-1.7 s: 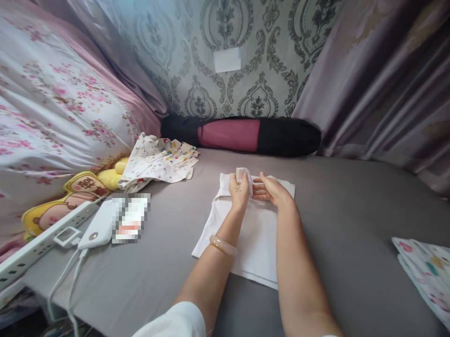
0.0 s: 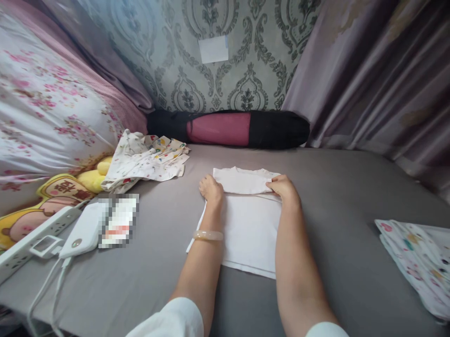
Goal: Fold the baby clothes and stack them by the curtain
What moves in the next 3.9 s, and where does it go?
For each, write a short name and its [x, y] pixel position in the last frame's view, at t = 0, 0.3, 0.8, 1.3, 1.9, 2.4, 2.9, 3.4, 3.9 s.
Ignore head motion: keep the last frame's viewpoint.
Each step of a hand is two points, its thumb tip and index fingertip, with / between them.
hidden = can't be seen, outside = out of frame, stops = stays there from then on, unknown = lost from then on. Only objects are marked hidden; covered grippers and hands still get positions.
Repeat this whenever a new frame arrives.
left hand: [212, 183]/[213, 180] [231, 175]/[230, 169] [238, 180]/[236, 174] [237, 177]/[234, 169] [235, 177]/[231, 174] [231, 178]/[222, 173] [237, 180]/[233, 173] [230, 175]/[230, 172] [216, 168]/[219, 165]
right hand: [267, 185]/[266, 184] [258, 177]/[258, 172] [243, 180]/[245, 173] [247, 177]/[251, 170] [251, 178]/[256, 172] [262, 178]/[270, 174] [246, 178]/[250, 171] [244, 179]/[248, 173] [228, 181]/[228, 168]

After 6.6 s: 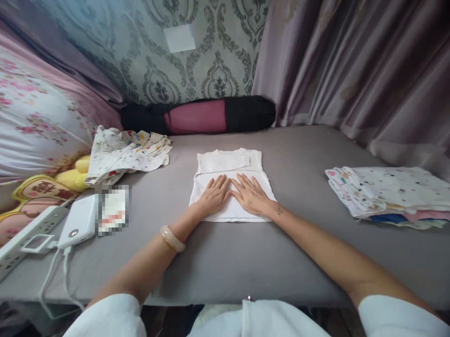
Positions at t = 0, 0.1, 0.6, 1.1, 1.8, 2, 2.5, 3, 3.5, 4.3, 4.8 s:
white baby shirt: [231, 183] [231, 183] [231, 183] [231, 183] [231, 185] [231, 186] [230, 190] [229, 188] [230, 176] [231, 169] [232, 171]
left hand: [231, 192]/[229, 180] [230, 191]/[226, 179] [217, 190]/[212, 179] [201, 203]/[192, 194] [196, 210]/[187, 216] [195, 206]/[187, 204] [191, 214]/[188, 214] [184, 197]/[187, 195] [183, 163]/[197, 167] [197, 152]/[202, 154] [197, 157]/[200, 158]
right hand: [232, 192]/[232, 180] [235, 192]/[235, 179] [251, 189]/[253, 177] [272, 200]/[273, 192] [274, 208]/[281, 212] [273, 206]/[277, 203] [280, 212]/[281, 215] [286, 195]/[281, 195] [288, 165]/[267, 165] [271, 148]/[261, 155] [273, 151]/[263, 156]

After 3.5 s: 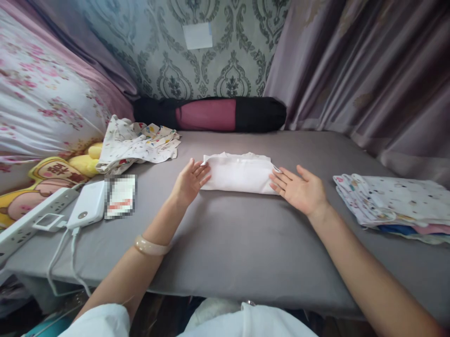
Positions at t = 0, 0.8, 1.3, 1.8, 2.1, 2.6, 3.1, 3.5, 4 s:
left hand: [194, 157]/[206, 162] [206, 148]/[211, 151] [206, 153]/[208, 154] [209, 164]/[209, 161] [213, 177]/[211, 171] [232, 168]/[232, 162] [238, 167]/[240, 161] stops
right hand: [298, 166]/[276, 166] [281, 149]/[269, 156] [282, 153]/[271, 157] [276, 171]/[275, 172] [272, 180]/[272, 175] [248, 167]/[246, 160] [239, 168]/[237, 159] [239, 164]/[237, 156] [238, 165]/[236, 157]

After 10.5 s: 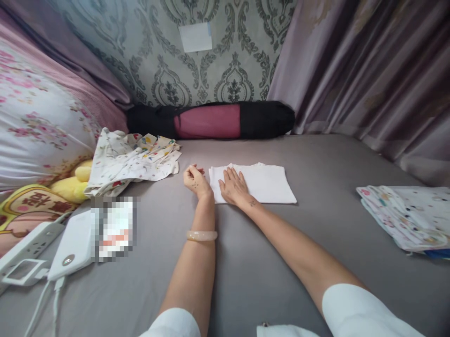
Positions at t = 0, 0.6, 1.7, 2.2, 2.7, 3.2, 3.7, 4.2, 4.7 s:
left hand: [190, 167]/[196, 166] [184, 167]/[189, 166] [226, 174]/[232, 168] [227, 178]/[231, 170] [239, 179]/[235, 172] [239, 180]/[236, 173] [239, 180]/[237, 174] [233, 176]/[227, 171] [222, 173]/[223, 175]
right hand: [220, 180]/[225, 170] [212, 183]/[215, 173] [235, 178]/[235, 168] [239, 179]/[239, 169] [248, 180]/[248, 169] [257, 177]/[262, 168] [262, 175]/[267, 167] [265, 174]/[272, 169] [276, 170]/[272, 172]

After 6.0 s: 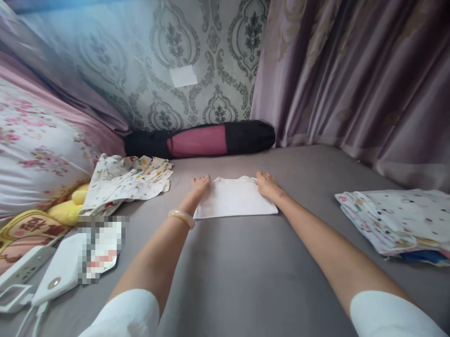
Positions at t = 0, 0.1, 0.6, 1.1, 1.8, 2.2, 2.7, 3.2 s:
white baby shirt: [236, 197] [235, 196] [235, 193] [236, 171] [239, 197] [239, 207] stops
left hand: [207, 186]/[210, 183] [206, 186]/[209, 183] [203, 180]/[208, 180] [201, 162]/[205, 160] [201, 202]/[208, 200] [201, 220]/[211, 218] [209, 213]/[216, 216] [236, 201]/[231, 192]
right hand: [259, 182]/[257, 179] [260, 182]/[257, 179] [263, 177]/[260, 174] [272, 161]/[267, 158] [281, 199]/[272, 196] [282, 215]/[273, 213] [272, 211]/[265, 215] [239, 204]/[236, 193]

